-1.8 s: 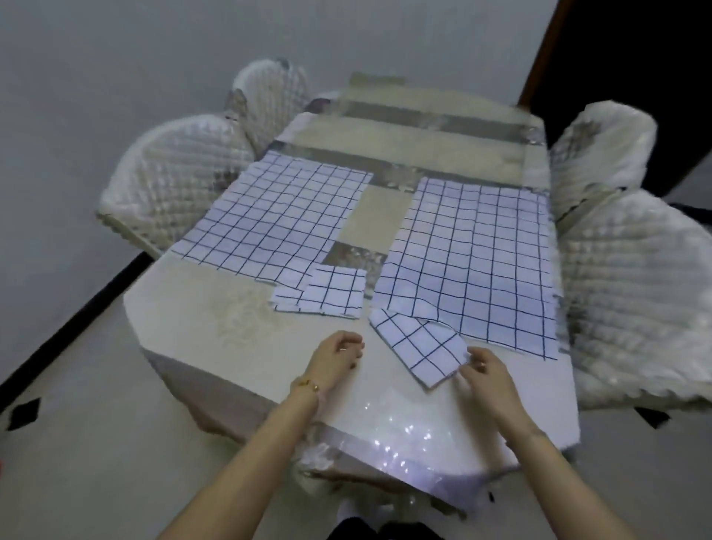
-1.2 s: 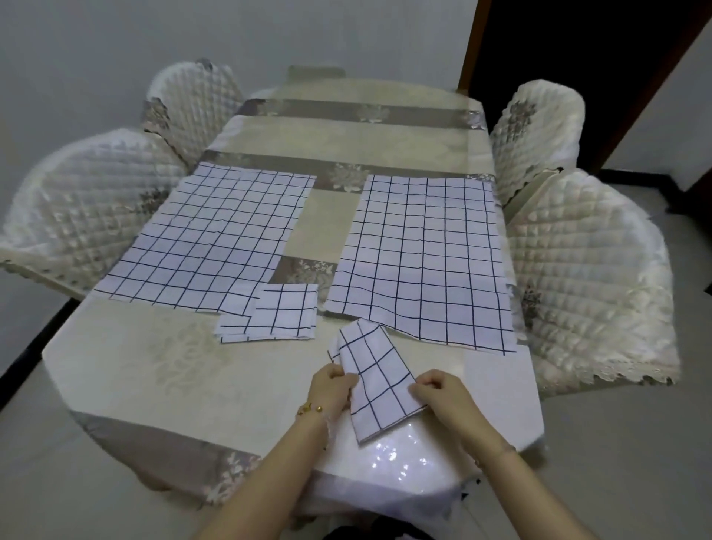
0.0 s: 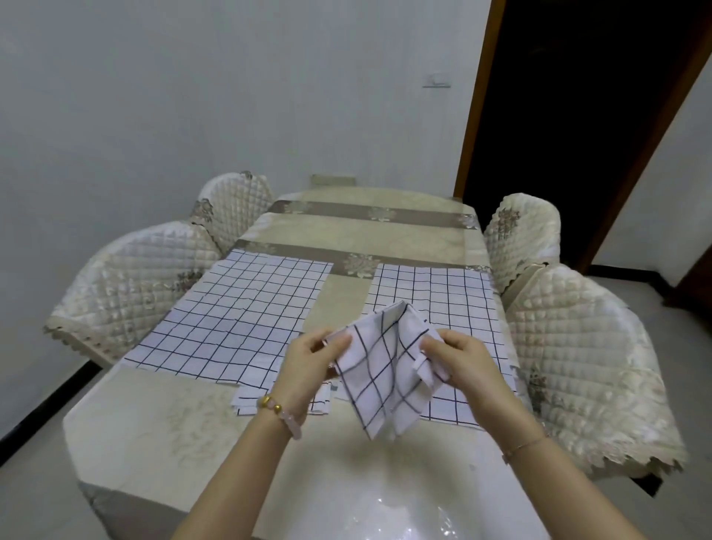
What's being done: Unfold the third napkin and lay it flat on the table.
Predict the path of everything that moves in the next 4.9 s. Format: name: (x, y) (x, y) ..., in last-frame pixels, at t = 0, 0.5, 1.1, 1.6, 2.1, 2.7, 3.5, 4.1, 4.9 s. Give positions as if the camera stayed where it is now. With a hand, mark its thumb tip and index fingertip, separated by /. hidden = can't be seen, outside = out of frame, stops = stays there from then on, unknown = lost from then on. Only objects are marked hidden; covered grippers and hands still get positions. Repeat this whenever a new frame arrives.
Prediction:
white grid-pattern napkin: (385, 365) (401, 373) (377, 400) (352, 394) (360, 455) (363, 454) (368, 453) (370, 446) (363, 284)
left hand: (351, 336)/(360, 341) (382, 340)/(373, 325) (346, 343)/(357, 340) (229, 350)/(226, 356) (316, 475)/(318, 439) (320, 528)/(320, 505) (352, 481)/(353, 485) (327, 457)/(329, 448) (273, 268)/(274, 263)
right hand: (421, 343)/(423, 360) (425, 335)/(422, 351) (415, 342)/(402, 353) (477, 357)/(483, 376) (427, 449)/(422, 433) (409, 520)/(410, 508) (424, 499)/(419, 485) (419, 434)/(416, 435) (444, 269)/(442, 268)

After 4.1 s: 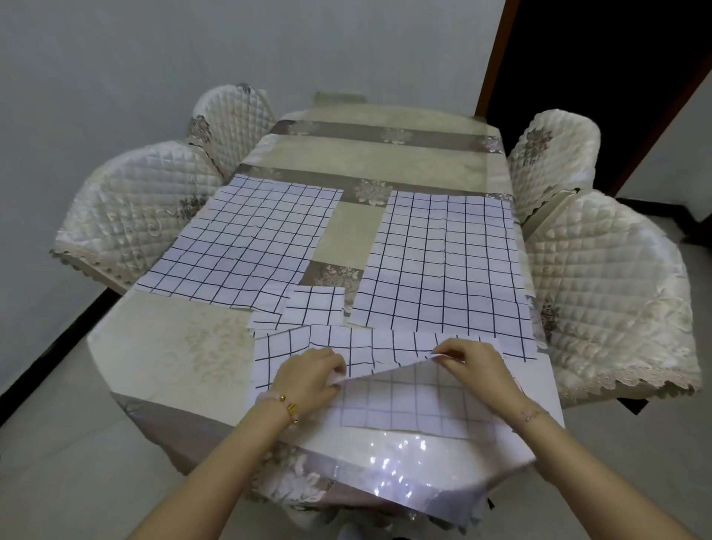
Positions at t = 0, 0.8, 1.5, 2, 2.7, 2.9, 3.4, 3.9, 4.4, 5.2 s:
white grid-pattern napkin: (384, 367) (381, 206) (370, 349) (373, 350) (374, 356) (384, 357) (510, 447) outside outside outside
left hand: (342, 376)/(344, 368) (282, 185)/(283, 179) (301, 439)/(297, 414) (268, 350)/(246, 342) (262, 341)/(248, 341) (266, 325)/(266, 325) (379, 343)/(379, 355) (675, 485)/(680, 503) outside (679, 151)/(689, 155)
right hand: (433, 357)/(430, 358) (475, 187)/(472, 185) (460, 435)/(443, 411) (467, 350)/(490, 336) (479, 333)/(507, 345) (510, 329)/(521, 354) outside outside outside outside

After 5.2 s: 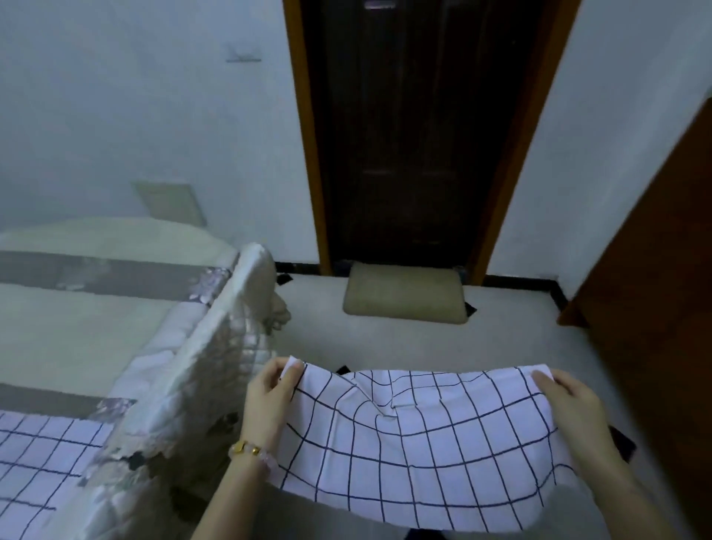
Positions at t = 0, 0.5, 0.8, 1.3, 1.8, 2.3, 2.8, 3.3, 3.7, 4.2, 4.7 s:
white grid-pattern napkin: (417, 440) (262, 233) (162, 235) (139, 290) (145, 307) (137, 308) (132, 308) (135, 315) stops
left hand: (300, 361)/(307, 372) (100, 204)/(117, 206) outside (30, 369)/(38, 368) (58, 395)/(59, 403) (61, 397)/(39, 406) (68, 382)/(50, 377) (98, 341)/(62, 349) (87, 327)/(70, 337) (118, 323)/(85, 334) (131, 327)/(106, 339)
right hand: (539, 370)/(534, 370) (327, 160)/(319, 161) (213, 166)/(209, 171) (170, 226)/(169, 227) (180, 250)/(187, 249) (193, 253)/(188, 248) (179, 255)/(167, 247) (144, 286)/(129, 283) (128, 289)/(112, 287) (108, 292)/(87, 288) (100, 287)/(80, 283)

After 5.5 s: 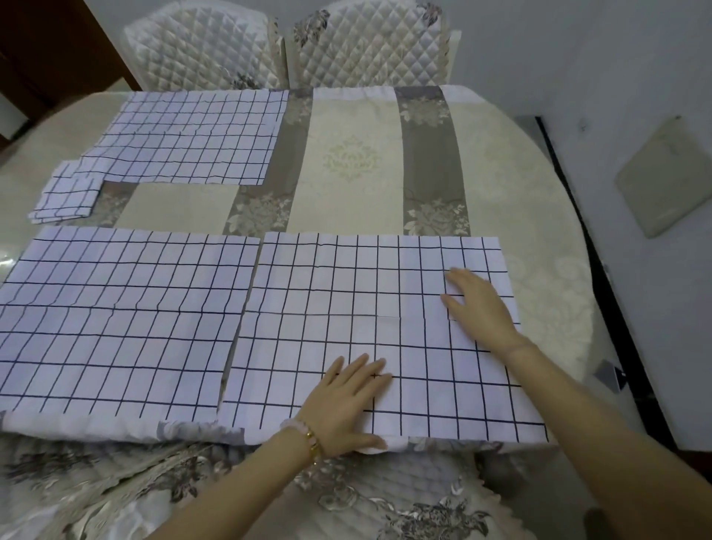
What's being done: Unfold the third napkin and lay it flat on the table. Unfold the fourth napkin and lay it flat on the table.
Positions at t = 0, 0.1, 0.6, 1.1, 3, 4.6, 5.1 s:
white grid-pattern napkin: (380, 328) (380, 328) (383, 326) (386, 325) (77, 178) stops
left hand: (386, 440)/(389, 370) (383, 438)/(392, 377) (380, 420)/(377, 416) (390, 420)/(382, 404) unknown
right hand: (444, 296)/(446, 274) (437, 275)/(441, 254) (419, 239)/(422, 232) (422, 236)/(427, 227) unknown

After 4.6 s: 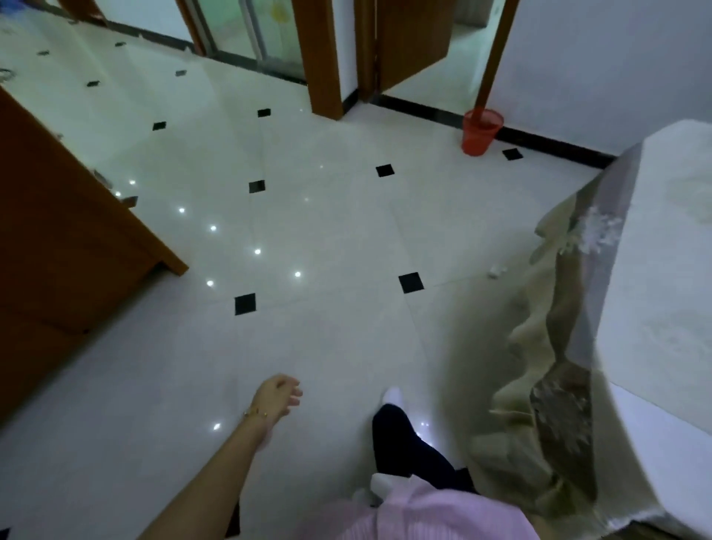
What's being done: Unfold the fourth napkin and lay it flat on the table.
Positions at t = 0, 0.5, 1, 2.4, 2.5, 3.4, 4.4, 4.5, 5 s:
white grid-pattern napkin: outside outside outside outside outside outside (678, 242) (678, 242) outside

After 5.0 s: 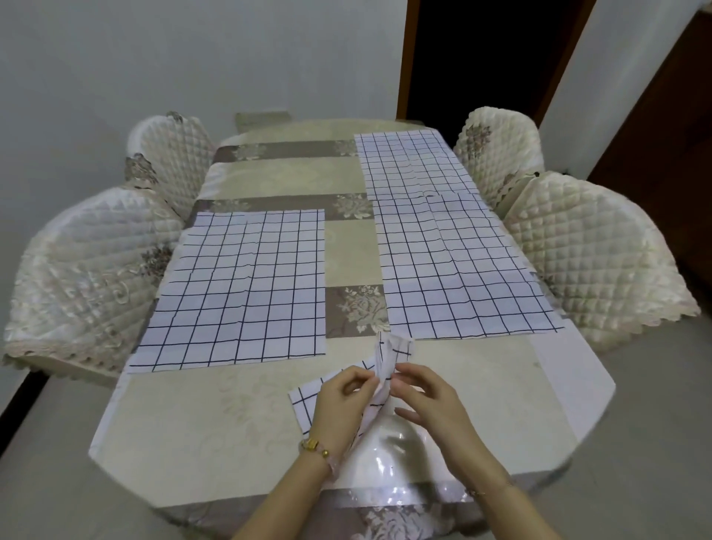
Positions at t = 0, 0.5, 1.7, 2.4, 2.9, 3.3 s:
white grid-pattern napkin: (367, 385) (358, 391) (381, 436) (380, 437) (383, 438) (386, 446)
left hand: (376, 381)/(380, 389) (331, 356)/(325, 362) (364, 532)/(367, 452) (341, 521)/(339, 520) (378, 513)/(372, 485) (321, 395)/(312, 401)
right hand: (391, 382)/(392, 368) (409, 352)/(400, 358) (397, 462)/(388, 432) (407, 515)/(406, 504) (411, 498)/(409, 501) (418, 376)/(414, 381)

